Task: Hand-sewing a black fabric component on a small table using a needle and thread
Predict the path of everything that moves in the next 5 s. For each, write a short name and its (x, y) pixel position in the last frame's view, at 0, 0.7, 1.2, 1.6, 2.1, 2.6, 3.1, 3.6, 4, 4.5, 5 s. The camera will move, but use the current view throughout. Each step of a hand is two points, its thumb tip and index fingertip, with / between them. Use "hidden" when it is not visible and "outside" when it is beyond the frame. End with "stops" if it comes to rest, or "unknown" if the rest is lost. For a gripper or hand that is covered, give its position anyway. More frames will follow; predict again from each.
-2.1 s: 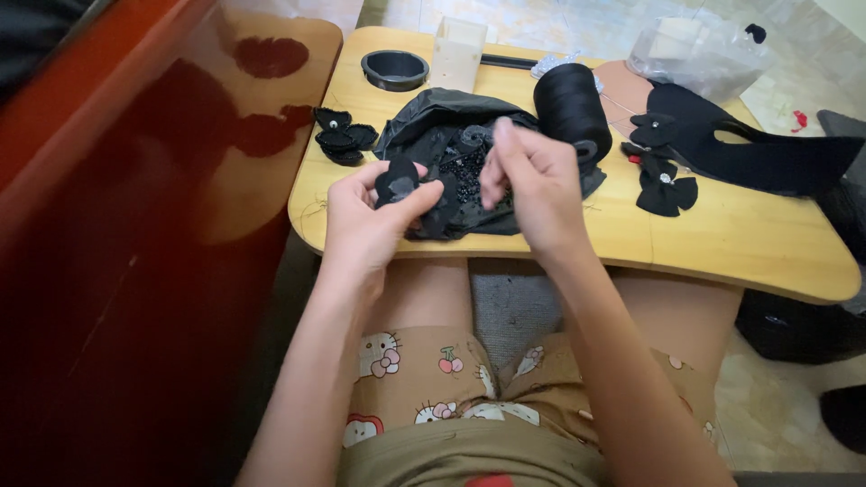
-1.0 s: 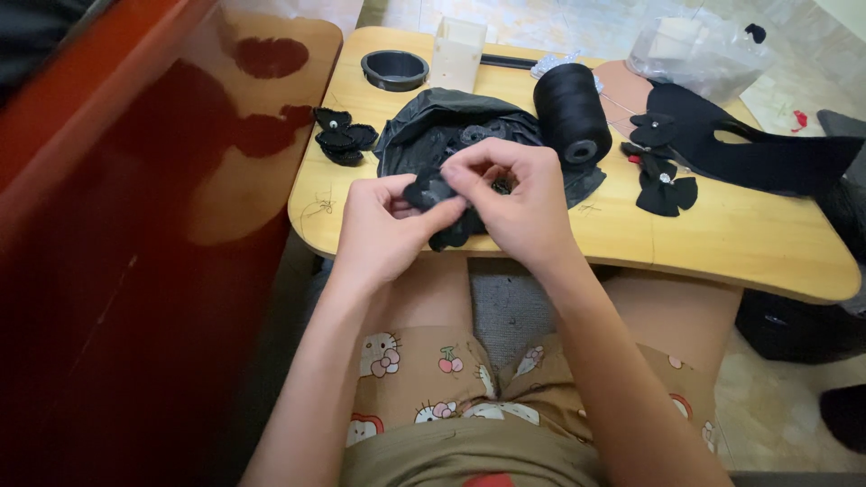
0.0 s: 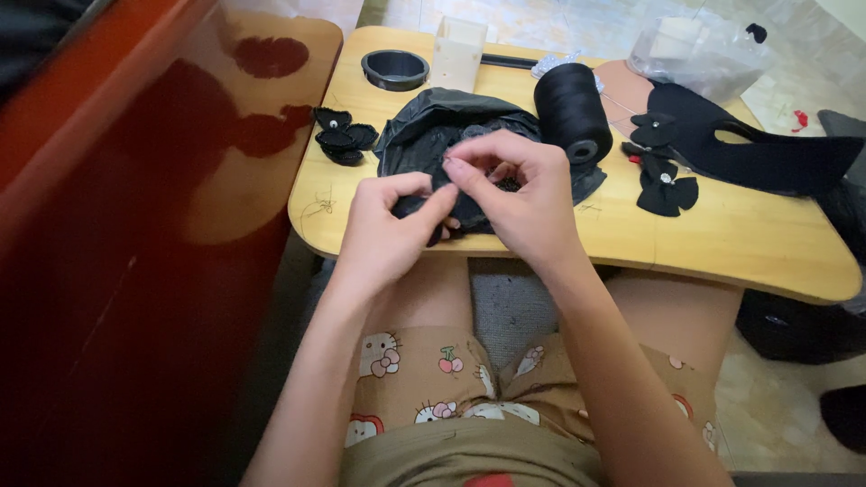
black fabric bow with square rhinestone patch: (430, 206) (427, 200) (423, 170) (436, 182) (436, 185) (437, 185) (440, 187) (432, 207) (442, 172) (442, 201) (430, 195)
left hand: (461, 193)/(456, 214) (459, 206)/(447, 196) (443, 179)/(436, 166) (463, 204)/(447, 182) (462, 205)/(443, 182) (468, 205)/(448, 178) (468, 215)/(448, 182) (427, 191)/(423, 187) (438, 195)/(436, 169) (426, 194)/(419, 175) (367, 176)/(371, 169)
right hand: (448, 162)/(447, 156) (468, 174)/(458, 155) (478, 153)/(468, 160) (452, 167)/(454, 169) (451, 186)/(454, 184) (477, 167)/(472, 176) (488, 156)/(489, 160) (424, 193)/(436, 190) (450, 182)/(445, 188) (490, 159)/(484, 162) (510, 155)/(511, 179)

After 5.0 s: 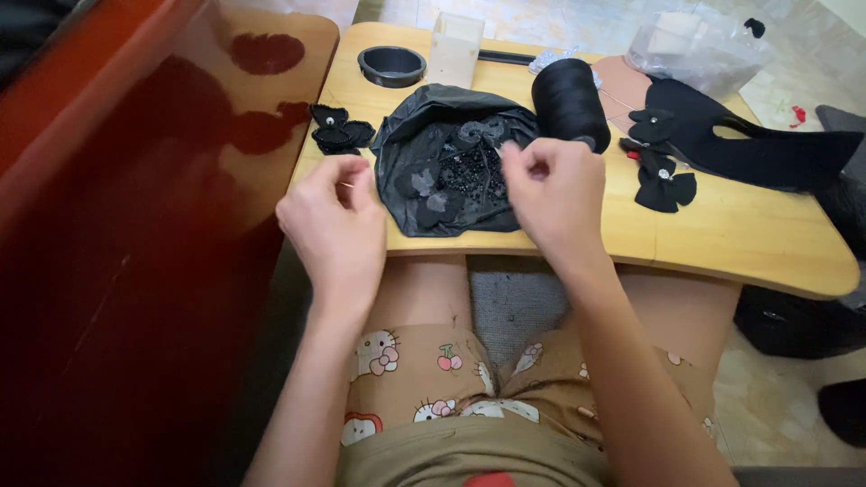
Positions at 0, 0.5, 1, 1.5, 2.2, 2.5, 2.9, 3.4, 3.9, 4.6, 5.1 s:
black fabric bow with square rhinestone patch: (428, 192) (434, 163) (417, 154) (419, 152) (436, 149) (442, 154) (457, 139) (446, 144) (442, 154) (434, 174) (461, 182)
left hand: (365, 174)/(368, 166) (367, 166)/(382, 158) (417, 162)/(427, 176) (416, 158)/(425, 171) (435, 163)/(433, 174) (408, 157)/(419, 186) (370, 189)/(365, 154) (437, 158)/(438, 162) (418, 155)/(429, 182) (410, 171)/(425, 197) (408, 181)/(408, 174)
right hand: (508, 152)/(510, 176) (457, 176)/(456, 175) (485, 136)/(475, 142) (441, 170)/(439, 179) (442, 180)/(448, 170) (444, 173)/(444, 177) (462, 159)/(459, 167) (451, 167)/(449, 173) (464, 159)/(476, 143) (448, 209)/(460, 132) (466, 163)/(468, 165)

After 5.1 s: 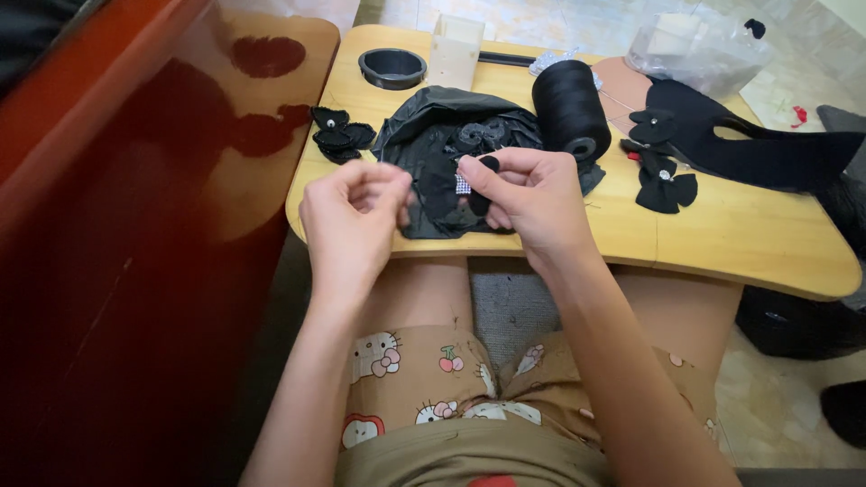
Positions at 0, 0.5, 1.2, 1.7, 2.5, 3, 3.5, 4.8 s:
black fabric bow with square rhinestone patch: (460, 184) (457, 188) (450, 192) (433, 182) (720, 158) (709, 167) (694, 179) (694, 179)
black fabric bow with round rhinestone: (476, 135) (476, 135) (476, 135) (476, 135) (476, 135) (476, 135) (471, 131) (493, 125)
left hand: (407, 183)/(407, 177) (431, 162)/(434, 177) (435, 171)/(430, 191) (419, 161)/(424, 176) (418, 169)/(412, 182) (416, 173)/(415, 185) (402, 168)/(400, 171) (457, 94)/(442, 59)
right hand: (464, 164)/(467, 167) (464, 153)/(460, 169) (453, 154)/(450, 173) (495, 138)/(482, 154) (742, 161)/(751, 197) (726, 136)/(731, 125) (475, 138)/(500, 116) (503, 133)/(512, 122)

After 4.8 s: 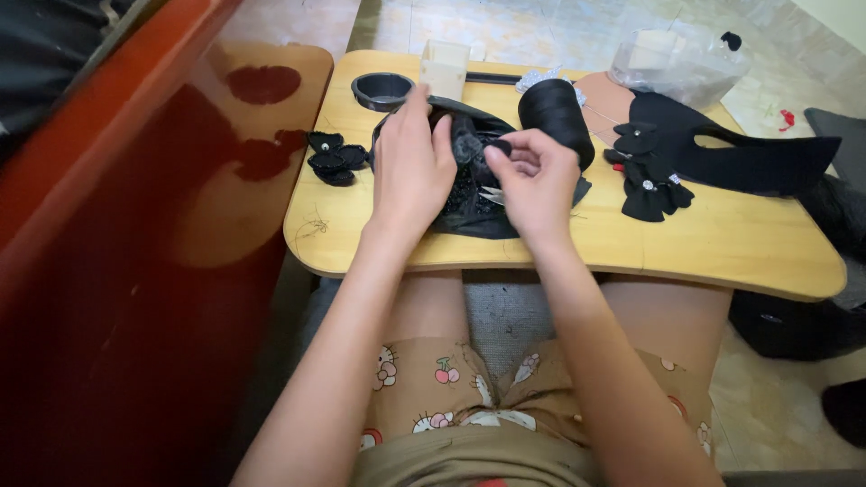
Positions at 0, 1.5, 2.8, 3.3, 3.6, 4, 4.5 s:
black fabric bow with round rhinestone: (476, 146) (470, 161) (498, 133) (507, 151) (488, 135) (481, 154) (507, 147)
left hand: (442, 117)/(427, 85) (443, 137)/(434, 134) (455, 152)/(459, 153) (493, 154)/(506, 140) (477, 141)/(483, 138) (461, 138)/(464, 155) (460, 123)/(463, 122)
right hand: (488, 151)/(497, 141) (517, 131)/(518, 136) (527, 128)/(528, 130) (523, 125)/(517, 142) (552, 125)/(539, 138) (508, 133)/(505, 146) (540, 127)/(532, 141)

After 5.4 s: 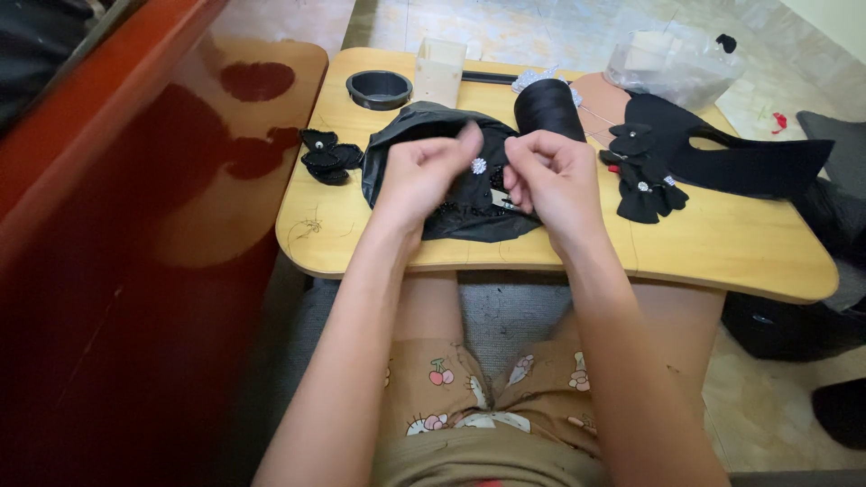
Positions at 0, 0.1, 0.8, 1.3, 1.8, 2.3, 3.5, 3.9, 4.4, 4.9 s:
black fabric bow with round rhinestone: (480, 165) (480, 174) (447, 171) (448, 175) (451, 172) (454, 160) (449, 149) (448, 158) stops
metal thread snips: (505, 202) (505, 202) (499, 183) (478, 160) (487, 164) (486, 166) (491, 149) (477, 158) (471, 160) (468, 162)
left hand: (477, 134)/(474, 150) (478, 159)/(469, 163) (451, 147)/(461, 153) (456, 149)/(458, 137) (452, 152)/(453, 136) (460, 154)/(462, 137) (447, 139)/(448, 130) (435, 132)/(431, 131) (425, 136)/(423, 133) (423, 135)/(425, 131)
right hand: (508, 139)/(501, 161) (514, 137)/(506, 158) (506, 193)/(507, 184) (490, 157)/(486, 165) (479, 158)/(479, 169) (477, 168)/(491, 167) (490, 156)/(484, 163) (470, 163)/(472, 142) (468, 169)/(469, 149) (469, 175)/(465, 150)

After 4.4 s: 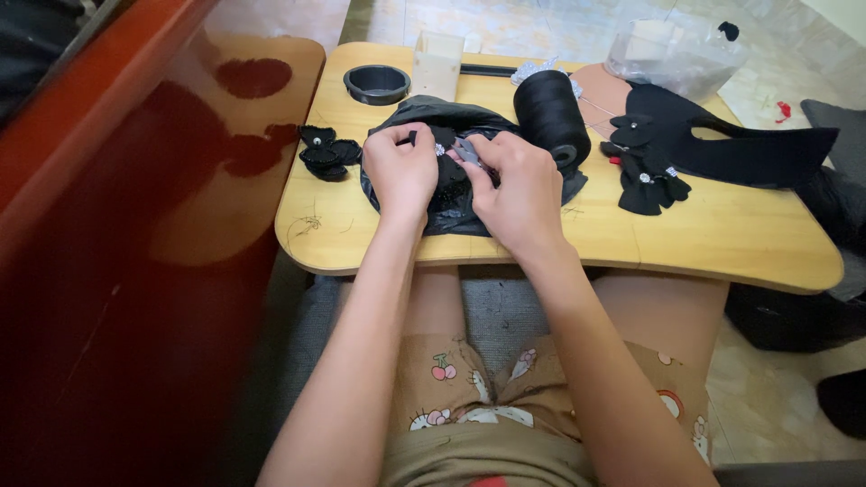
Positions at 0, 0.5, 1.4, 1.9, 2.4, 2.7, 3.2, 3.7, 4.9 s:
black fabric bow with round rhinestone: (441, 152) (442, 151) (465, 136) (476, 135) (466, 138) (466, 136) (437, 146) (440, 144) (445, 148)
metal thread snips: (468, 153) (465, 155) hidden hidden (476, 142) (475, 140) (482, 163) (483, 167) (491, 134)
left hand: (423, 130)/(421, 127) (420, 129)/(422, 125) (439, 112)/(438, 117) (453, 121)/(447, 122) (450, 130)/(447, 142) (448, 133)/(450, 150) (430, 138)/(423, 140) (440, 136)/(430, 139) (441, 137)/(431, 140)
right hand: (467, 163)/(467, 142) (467, 168)/(463, 144) (472, 151)/(468, 137) (478, 165)/(479, 155) (480, 151)/(480, 153) (480, 150)/(479, 151) (474, 168)/(473, 158) (477, 171)/(483, 153) (461, 137)/(466, 142)

